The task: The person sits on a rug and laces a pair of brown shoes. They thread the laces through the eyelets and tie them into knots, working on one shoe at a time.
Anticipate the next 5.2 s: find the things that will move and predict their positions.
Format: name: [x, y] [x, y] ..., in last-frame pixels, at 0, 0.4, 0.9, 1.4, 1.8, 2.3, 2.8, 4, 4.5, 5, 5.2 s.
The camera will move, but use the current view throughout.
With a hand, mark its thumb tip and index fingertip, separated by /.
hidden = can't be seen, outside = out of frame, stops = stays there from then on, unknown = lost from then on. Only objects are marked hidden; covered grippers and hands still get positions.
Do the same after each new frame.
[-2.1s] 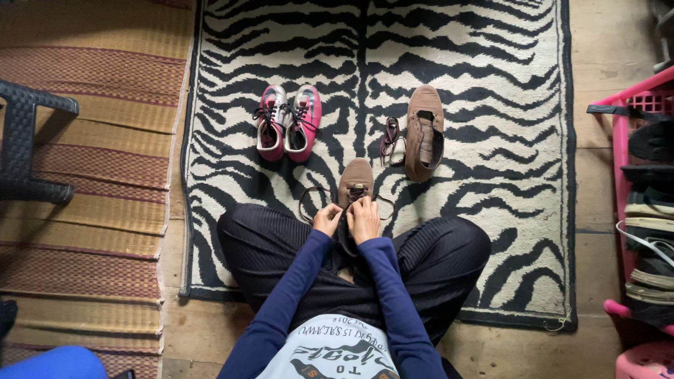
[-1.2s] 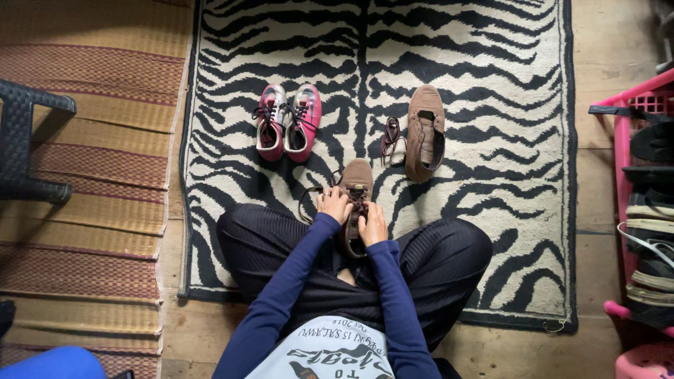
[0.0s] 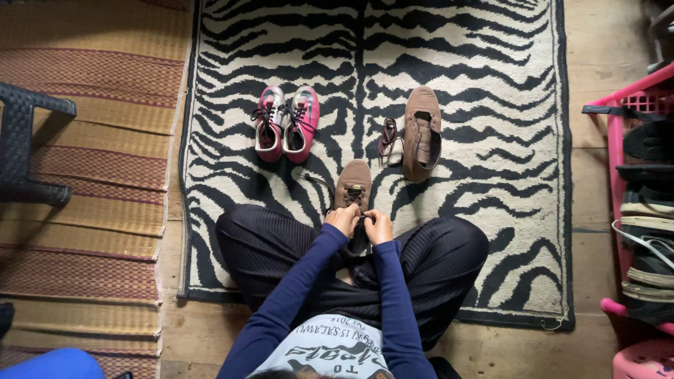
dark brown shoelace: [354, 200] [356, 200] [357, 200] [359, 208] [368, 213] [360, 210] [350, 207] stops
left hand: [360, 215]/[357, 212] [357, 215]/[351, 213] [362, 215]/[359, 213] [348, 222]/[338, 192] [350, 216]/[352, 217] [330, 210]/[327, 209] [337, 224]/[337, 216] [238, 225]/[239, 223] [343, 209]/[341, 210] [308, 193]/[313, 194] [298, 186]/[306, 182]
right hand: [368, 216]/[367, 212] [368, 216]/[367, 213] [371, 211]/[367, 212] [435, 209]/[426, 208] [473, 219]/[469, 218] [494, 214]/[491, 216] [351, 216]/[353, 215] [361, 226]/[370, 201] [357, 224]/[360, 211] stops

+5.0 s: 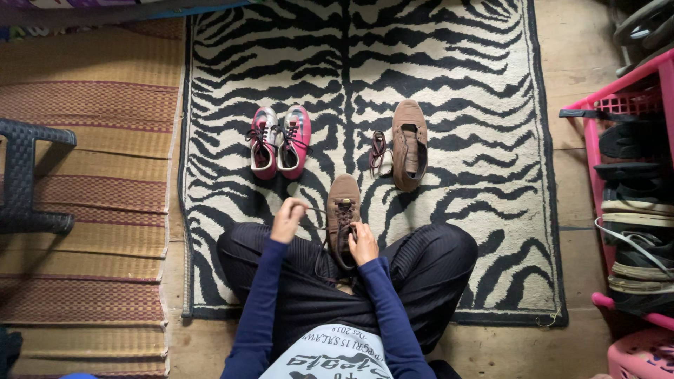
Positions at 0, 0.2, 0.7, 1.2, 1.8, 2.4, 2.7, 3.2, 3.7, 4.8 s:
left hand: [301, 207]/[306, 208] [291, 201]/[298, 197] [300, 234]/[316, 222] [341, 231]/[350, 221] [349, 234]/[350, 230] [348, 236]/[347, 232] [350, 232]/[349, 229] [335, 232]/[328, 213] [310, 224]/[309, 222] [328, 170]/[322, 144]
right hand: [351, 234]/[353, 224] [351, 233]/[353, 225] [352, 231]/[353, 221] [349, 236]/[348, 239] [358, 234]/[359, 231] [358, 234]/[361, 231] [362, 227]/[358, 228] [401, 222]/[393, 223] [460, 217]/[453, 219] [341, 225]/[341, 222]

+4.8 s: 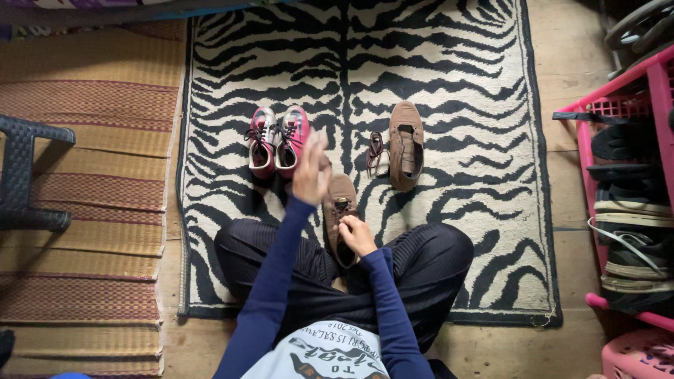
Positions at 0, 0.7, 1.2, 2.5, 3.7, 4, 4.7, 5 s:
left hand: [329, 168]/[324, 143] [340, 221]/[337, 218] [346, 218]/[346, 216] [327, 235]/[332, 218] [347, 244]/[345, 246] [328, 194]/[331, 190] [343, 227]/[344, 219] [344, 224]/[341, 221]
right hand: [340, 224]/[340, 222] [348, 228]/[345, 210] [350, 222]/[351, 216] [359, 226]/[361, 216] [340, 223]/[339, 222] [341, 224]/[341, 227] [348, 219]/[349, 222] [348, 219]/[351, 220]

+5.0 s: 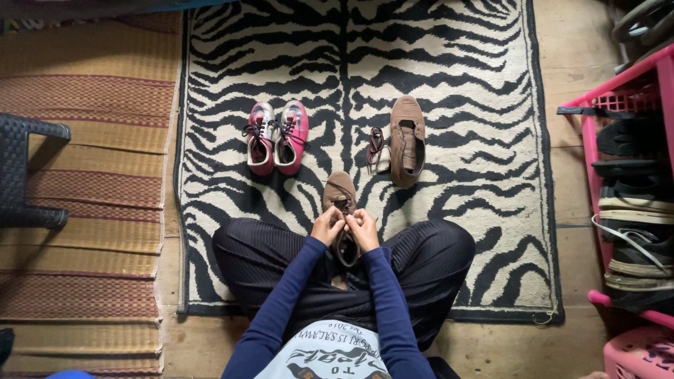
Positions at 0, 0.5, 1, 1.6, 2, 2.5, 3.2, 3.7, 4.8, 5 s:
brown suede shoe: [341, 214] [341, 214] [341, 214] [339, 214] [340, 213] [340, 217] [338, 198] [329, 135] [322, 149] [322, 149]
brown suede shoe: [408, 141] [408, 141] [408, 141] [408, 141] [408, 141] [408, 141] [408, 141] [408, 141] [363, 226] [353, 227]
dark brown shoelace: [342, 207] [341, 208] [341, 209] [340, 210] [341, 210] [340, 219] [328, 135] stops
dark brown shoelace: [376, 146] [376, 146] [376, 146] [376, 146] [376, 146] [376, 146] [376, 146] [376, 139] [358, 245] [337, 236]
left hand: [343, 221]/[340, 218] [339, 217]/[336, 214] [337, 213]/[334, 212] [338, 209]/[335, 207] [334, 211]/[333, 210] [326, 220]/[324, 215] [335, 233]/[337, 208] [323, 150]/[328, 129] [344, 261]/[347, 257] [338, 269]/[340, 266]
right hand: [348, 216]/[350, 217] [346, 221]/[345, 218] [349, 219]/[347, 216] [346, 222]/[343, 216] [353, 218]/[351, 215] [363, 220]/[365, 218] [348, 232]/[348, 211] [366, 152]/[371, 138] [380, 227]/[369, 224] [348, 207]/[333, 204]

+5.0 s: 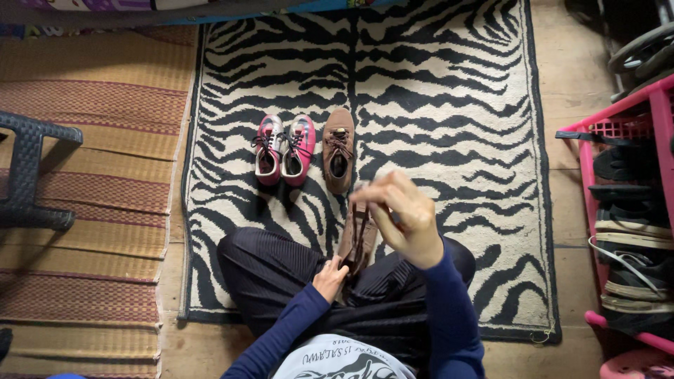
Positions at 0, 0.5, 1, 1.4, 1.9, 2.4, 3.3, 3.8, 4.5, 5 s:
dark brown shoelace: [360, 219] [323, 198] [407, 184] [381, 172] [342, 158] [371, 141] [363, 137] [364, 135] [357, 207] [356, 215]
left hand: [341, 274]/[344, 272] [325, 197]/[327, 182] [303, 224]/[307, 232] [323, 242]/[323, 242] [352, 202]/[346, 200] [350, 195]/[342, 192] [355, 200]/[352, 195] [363, 200]/[359, 199] [353, 186]/[355, 186] [353, 179]/[360, 172]
right hand: [367, 199]/[355, 195] [327, 192]/[323, 174] [485, 111]/[472, 110] [442, 60]/[431, 62] [329, 76]/[325, 69] [373, 184]/[373, 182] [357, 206]/[357, 207] [360, 209]/[361, 208] [391, 298]/[392, 296] [356, 320]/[356, 316]

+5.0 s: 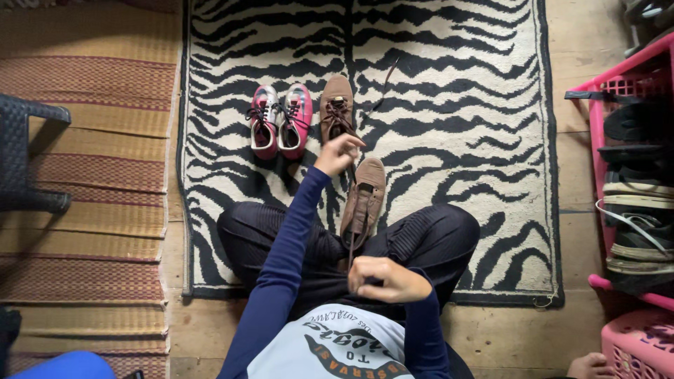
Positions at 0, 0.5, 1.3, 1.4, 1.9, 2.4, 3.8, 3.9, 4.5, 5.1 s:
dark brown shoelace: [355, 189] [362, 198] [366, 175] [365, 176] [369, 181] [366, 188] [380, 168] [380, 168] [384, 166] [384, 164]
left hand: [352, 151]/[359, 144] [367, 178]/[372, 167] [363, 180]/[368, 175] [363, 180]/[366, 178] [353, 184]/[350, 180] [341, 170]/[349, 180] [372, 182]/[367, 176] [373, 181]/[367, 177] [371, 194]/[371, 192] [373, 192]/[373, 189]
right hand: [358, 294]/[357, 290] [545, 304]/[554, 301] [375, 184]/[375, 174] [373, 187]/[376, 183] [420, 182]/[424, 187] [470, 177]/[471, 182] [382, 182]/[386, 181] [382, 183]/[385, 179] [383, 189]/[385, 188] [378, 190]/[381, 188]

